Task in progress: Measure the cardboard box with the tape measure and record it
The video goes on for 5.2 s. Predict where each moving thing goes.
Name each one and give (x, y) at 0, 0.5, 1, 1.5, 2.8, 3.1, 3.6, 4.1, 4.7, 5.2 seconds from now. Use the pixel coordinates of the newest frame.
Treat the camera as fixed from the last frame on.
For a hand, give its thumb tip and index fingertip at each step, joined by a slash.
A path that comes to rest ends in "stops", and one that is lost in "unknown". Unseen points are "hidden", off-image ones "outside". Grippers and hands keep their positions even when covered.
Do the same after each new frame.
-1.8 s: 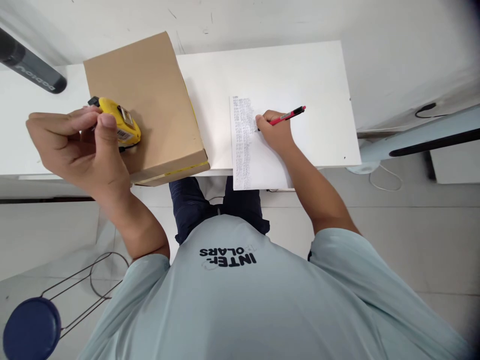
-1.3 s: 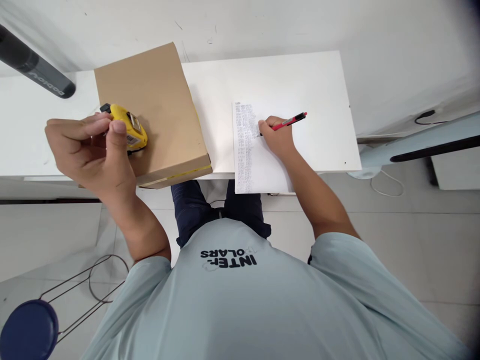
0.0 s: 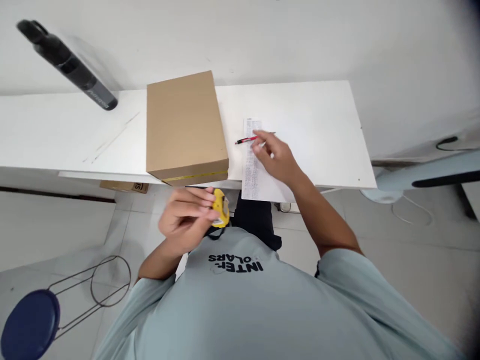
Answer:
yellow tape measure: (219, 208) (223, 196) (209, 204) (254, 127) (266, 174) (240, 191) (253, 186) (261, 176) (242, 168) (222, 188)
cardboard box with yellow tape: (185, 129) (185, 129) (185, 129) (185, 129) (185, 129) (185, 129) (184, 130) (172, 136) (180, 139) (174, 145)
left hand: (218, 212)/(202, 214) (203, 211)/(185, 187) (188, 207)/(196, 219) (120, 161)/(124, 183) (158, 210)/(164, 220) (219, 202)/(223, 205) (235, 152)/(219, 137) (180, 179)/(182, 157) (144, 170)/(149, 160) (207, 204)/(209, 196)
right hand: (254, 150)/(246, 138) (222, 216)/(219, 177) (209, 218)/(200, 191) (259, 141)/(269, 110) (267, 187)/(286, 159) (242, 203)/(247, 178) (258, 187)/(258, 171) (270, 177)/(269, 160) (252, 173)/(258, 142) (221, 199)/(221, 166)

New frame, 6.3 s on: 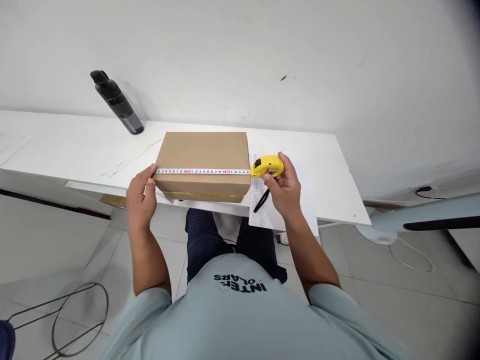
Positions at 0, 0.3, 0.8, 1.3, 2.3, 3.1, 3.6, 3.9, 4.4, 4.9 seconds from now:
yellow tape measure: (268, 167) (268, 167) (273, 169) (250, 208) (284, 213) (257, 269) (276, 196) (276, 190) (249, 207) (268, 129)
cardboard box with yellow tape: (203, 166) (203, 166) (203, 166) (203, 166) (214, 167) (203, 172) (200, 169) (213, 159) stops
left hand: (149, 179)/(156, 165) (163, 179)/(156, 167) (165, 189)/(158, 191) (234, 221)/(234, 209) unknown
right hand: (263, 176)/(275, 153) (262, 175)/(275, 153) (270, 177)/(281, 154) (255, 215)/(253, 192) (293, 216)/(271, 188) (280, 274)/(238, 212) (279, 189)/(262, 174) (288, 179)/(265, 175) (250, 214)/(247, 195) (265, 135)/(274, 112)

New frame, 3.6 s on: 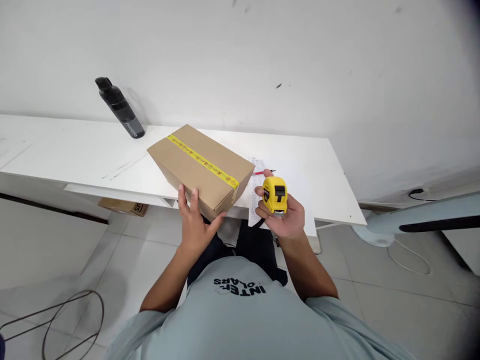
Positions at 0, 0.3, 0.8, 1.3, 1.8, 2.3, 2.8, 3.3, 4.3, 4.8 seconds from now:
yellow tape measure: (275, 195) (275, 189) (250, 205) (266, 132) (254, 136) (254, 137) (254, 138) (249, 153) (219, 175) (231, 167)
cardboard box with yellow tape: (202, 169) (214, 160) (214, 160) (214, 160) (214, 160) (214, 160) (214, 160) (182, 162) (182, 165) (184, 168)
left hand: (223, 213)/(194, 188) (189, 205)/(182, 186) (216, 220)/(226, 218) (167, 186)/(173, 176) (201, 180)/(202, 168) (219, 166)/(220, 156) (217, 154)/(214, 156) (164, 158)/(167, 158) (150, 156)/(153, 154) (150, 168)/(158, 163)
right hand: (278, 188)/(261, 174) (287, 179)/(264, 175) (250, 212)/(247, 195) (264, 137)/(272, 116) (251, 142)/(256, 121) (251, 143)/(256, 122) (250, 144)/(256, 124) (244, 157)/(249, 140) (209, 182)/(215, 164) (222, 173)/(229, 154)

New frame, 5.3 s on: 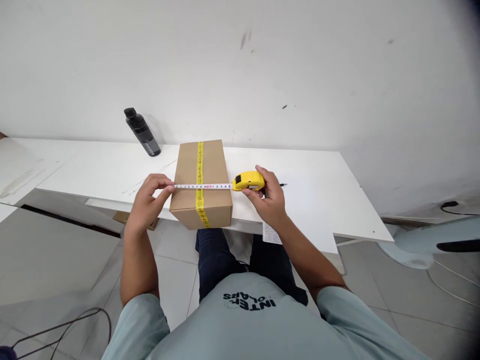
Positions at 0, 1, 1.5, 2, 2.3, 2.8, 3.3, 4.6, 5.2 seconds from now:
yellow tape measure: (248, 181) (262, 242) (272, 247) (273, 179) (267, 170) stops
red and black pen: (281, 185) (281, 185) (271, 174) (304, 168) (304, 187) (299, 185) stops
left hand: (173, 188)/(172, 186) (263, 240)/(260, 243) (274, 240)/(270, 242) (278, 166)/(272, 177) (268, 160)/(263, 169) (269, 162)/(260, 166) (270, 162)/(264, 162) (267, 163)/(259, 166) (264, 163)/(260, 163)
right hand: (244, 190)/(253, 166) (290, 233)/(278, 227) (278, 181)/(274, 183) (294, 169)/(294, 171) (292, 172)/(281, 185) (276, 180)/(285, 192) (277, 180)/(286, 192) stops

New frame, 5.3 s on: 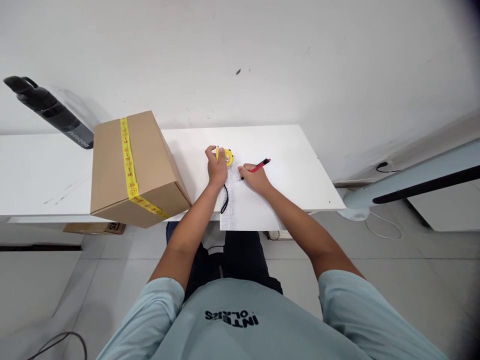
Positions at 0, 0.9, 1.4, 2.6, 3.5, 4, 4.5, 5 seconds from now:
yellow tape measure: (224, 157) (240, 257) (170, 264) (189, 201) (179, 158) (180, 157) (178, 158) (179, 221)
red and black pen: (256, 168) (246, 172) (225, 174) hidden (160, 185) stops
left hand: (220, 148)/(216, 149) (240, 263)/(233, 240) (165, 258)/(165, 257) (50, 253)/(47, 243) (94, 221)/(98, 203) (110, 219)/(97, 211) (103, 220)/(100, 216) (159, 251)/(152, 249)
right hand: (239, 168)/(249, 176) (239, 166)/(236, 165) (235, 164)/(235, 160) (187, 217)/(198, 183) (182, 169)/(187, 150) (184, 165)/(184, 145) (181, 167)/(181, 147) (186, 230)/(176, 206)

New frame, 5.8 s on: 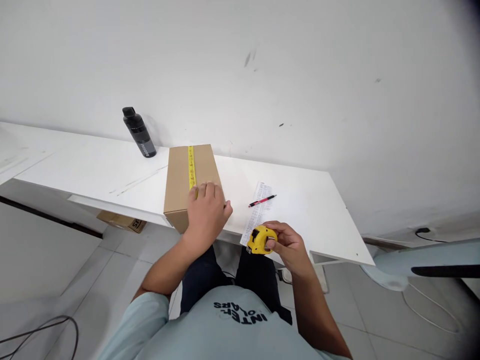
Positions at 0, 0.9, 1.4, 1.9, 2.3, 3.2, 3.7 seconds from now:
yellow tape measure: (262, 240) (247, 235) (242, 230) (244, 235) (245, 238) (267, 219) (273, 187)
cardboard box with yellow tape: (193, 187) (205, 191) stops
left hand: (226, 201)/(221, 187) (210, 237)/(207, 222) (201, 242)/(212, 243) (222, 245)/(229, 243) (228, 249)/(230, 243) (177, 220)/(176, 216) (143, 198)/(146, 190)
right hand: (266, 243)/(267, 228) (251, 238)/(253, 221) (246, 234)/(249, 219) (247, 236)/(247, 221) (250, 235)/(250, 222) (271, 221)/(274, 207) (277, 191)/(277, 177)

